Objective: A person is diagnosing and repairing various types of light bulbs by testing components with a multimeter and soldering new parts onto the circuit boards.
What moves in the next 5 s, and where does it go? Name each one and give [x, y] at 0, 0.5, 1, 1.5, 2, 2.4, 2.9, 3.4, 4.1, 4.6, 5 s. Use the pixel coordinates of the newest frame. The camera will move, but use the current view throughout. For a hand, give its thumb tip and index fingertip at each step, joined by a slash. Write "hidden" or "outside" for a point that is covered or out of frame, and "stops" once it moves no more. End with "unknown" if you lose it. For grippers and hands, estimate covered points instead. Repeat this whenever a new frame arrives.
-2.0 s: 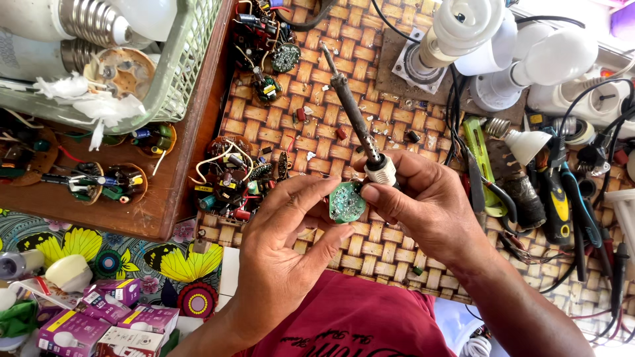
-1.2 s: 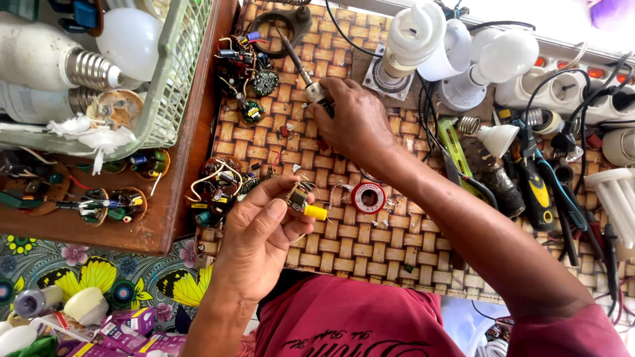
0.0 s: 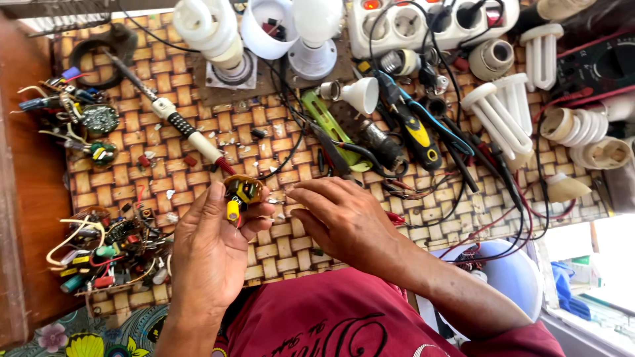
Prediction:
round circuit board with yellow capacitor: [243, 191] [342, 186] [373, 191] [387, 191] [386, 191] [380, 189] [383, 190] [384, 191] [385, 191] [388, 194] [388, 196]
black alligator clip lead: hidden hidden [405, 191] [416, 201] hidden hidden hidden hidden hidden hidden hidden
left hand: [217, 188]/[249, 187] [326, 179]/[340, 179] [359, 180]/[373, 183] [379, 180]/[391, 181] [380, 178]/[387, 188] [373, 176]/[387, 180] [375, 176]/[389, 181] [377, 178]/[392, 182] [376, 182]/[388, 182] [378, 185]/[388, 185] [377, 185]/[387, 187]
right hand: [290, 214]/[289, 194] [429, 185]/[425, 177] [407, 197]/[412, 189] [431, 194]/[429, 185] [447, 194]/[443, 186] [440, 194]/[440, 186] [440, 192]/[440, 183] [423, 191]/[417, 185] [419, 192]/[413, 188] [418, 194]/[412, 188] [424, 202]/[426, 190]

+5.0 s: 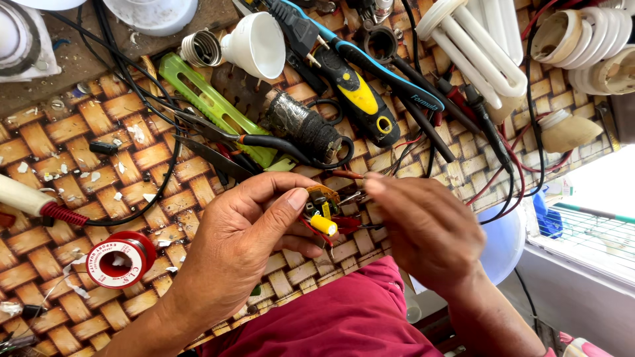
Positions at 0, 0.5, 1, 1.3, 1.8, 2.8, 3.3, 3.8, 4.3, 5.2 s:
round circuit board with yellow capacitor: [320, 207] [330, 220] [335, 223] [335, 226] [334, 225] [314, 197] [310, 197] [309, 197] [313, 200] [317, 205]
bare metal alligator clip lead: [350, 198] [350, 198] [358, 203] [360, 208] [363, 210] [353, 199] stops
black alligator clip lead: hidden hidden hidden hidden hidden [383, 212] [372, 220] [360, 218] [342, 215] [343, 215]
left hand: [299, 197]/[318, 190] [316, 218]/[334, 202] [321, 224]/[335, 207] [324, 228]/[339, 212] [326, 225]/[339, 212] [294, 186]/[317, 172] [292, 184]/[313, 172] [294, 183]/[313, 173] [295, 189]/[316, 175] [300, 198]/[320, 179]
right hand: [374, 203]/[372, 191] [423, 172]/[419, 165] [391, 186]/[387, 176] [391, 192]/[382, 171] [396, 178]/[386, 177] [376, 221]/[368, 199] [350, 228]/[362, 205] [346, 225]/[356, 202] [346, 214]/[347, 204] [345, 219]/[352, 207]

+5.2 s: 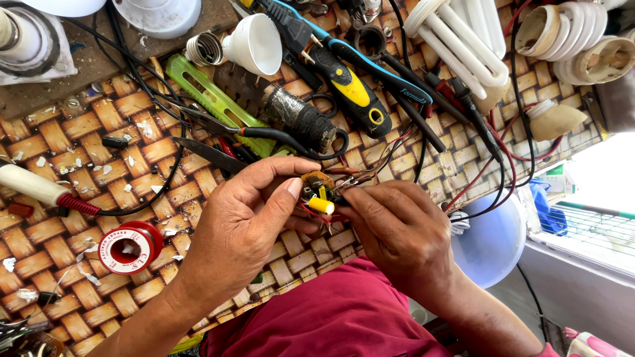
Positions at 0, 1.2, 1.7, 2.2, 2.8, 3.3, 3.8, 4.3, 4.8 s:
round circuit board with yellow capacitor: [316, 192] [319, 193] [305, 179] [303, 176] [301, 174] [310, 181] [322, 188] stops
orange-red sleeved alligator clip lead: [338, 171] [338, 171] [338, 171] [338, 171] [338, 171] [338, 171] [357, 165] [352, 163] [350, 164]
left hand: [299, 185]/[318, 169] [301, 188]/[320, 174] [286, 170]/[304, 155] [284, 166]/[303, 151] [283, 165]/[300, 151] [292, 173]/[311, 157] [305, 179]/[327, 167] stops
right hand: [343, 206]/[348, 194] [399, 175]/[400, 170] [378, 169]/[375, 158] [366, 183]/[371, 167] [357, 192]/[362, 171] [416, 168]/[422, 163] [370, 174]/[367, 155] [370, 178]/[361, 165] [374, 179]/[363, 167]

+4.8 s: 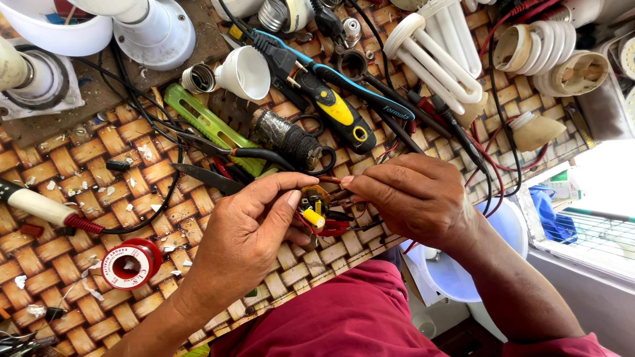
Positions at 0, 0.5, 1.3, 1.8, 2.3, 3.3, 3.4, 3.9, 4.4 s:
round circuit board with yellow capacitor: [313, 205] [314, 205] [314, 213] [309, 201] [311, 201] [312, 198] stops
orange-red sleeved alligator clip lead: [331, 180] [330, 181] [329, 184] [346, 179] [345, 182] [342, 181] [342, 180] [343, 203] [343, 203]
left hand: [297, 196]/[318, 183] [298, 198]/[319, 185] [301, 208]/[321, 191] [294, 192]/[315, 181] [294, 192]/[317, 181] [296, 190]/[316, 177] [295, 191]/[314, 176] [293, 190]/[311, 170] [300, 203]/[313, 175]
right hand: [358, 193]/[348, 182] [359, 197]/[348, 183] [332, 186]/[331, 181] [346, 182]/[342, 169] [359, 184]/[343, 170] [356, 183]/[341, 167] [362, 177]/[351, 162] [368, 217]/[376, 213] [343, 247]/[342, 234]

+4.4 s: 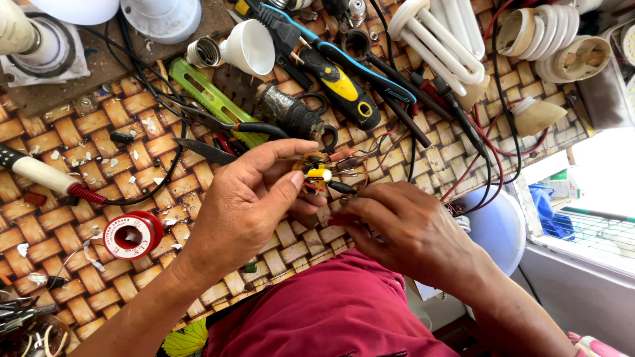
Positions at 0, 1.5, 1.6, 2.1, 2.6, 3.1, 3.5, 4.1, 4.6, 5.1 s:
round circuit board with yellow capacitor: [314, 170] [336, 185] [334, 184] [331, 183] [334, 189] [334, 192] [335, 194] [337, 193] [337, 194] [319, 187]
red alligator clip lead: [340, 219] [376, 205] [375, 207] [370, 212] [350, 232] [332, 229] stops
red alligator clip lead: hidden hidden hidden hidden hidden [366, 212] [360, 212] [359, 213] [360, 213] [345, 210]
left hand: [303, 177]/[317, 151] [324, 202]/[338, 162] [324, 201]/[339, 163] [323, 200]/[336, 161] [332, 217]/[342, 169] [332, 218]/[341, 171] [337, 218]/[341, 171] [338, 219]/[341, 172] [335, 216]/[338, 166] [278, 201]/[305, 169]
right hand: [344, 225]/[343, 211] [381, 209]/[383, 199] [379, 209]/[382, 200] [368, 216]/[376, 206] [356, 244]/[351, 224] [365, 223]/[364, 194] [352, 225]/[354, 215] [352, 225]/[357, 216] [352, 227]/[357, 214] [344, 216]/[350, 206]

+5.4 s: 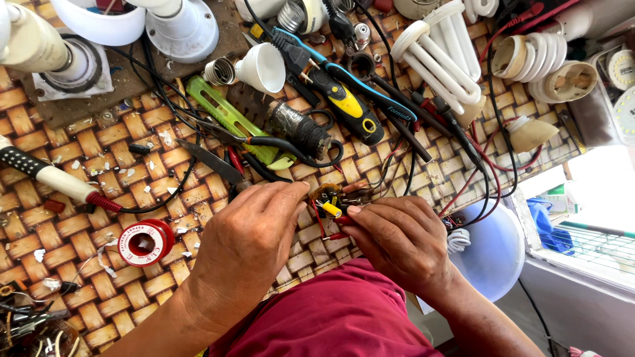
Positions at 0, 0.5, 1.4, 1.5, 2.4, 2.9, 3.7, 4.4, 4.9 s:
black power plug with cord: [341, 27] [341, 27] [334, 14] [333, 14] [326, 17] outside outside outside outside
left hand: [296, 204]/[307, 186] [299, 197]/[301, 179] [244, 73]/[243, 55] [243, 74]/[242, 56] [242, 74]/[239, 59] [240, 76]/[239, 59] [230, 78]/[231, 65] stops
right hand: [345, 226]/[352, 213] [398, 152]/[399, 157] [330, 11]/outside [328, 13]/[330, 1] [283, 62]/[282, 43] [312, 25]/outside outside outside outside

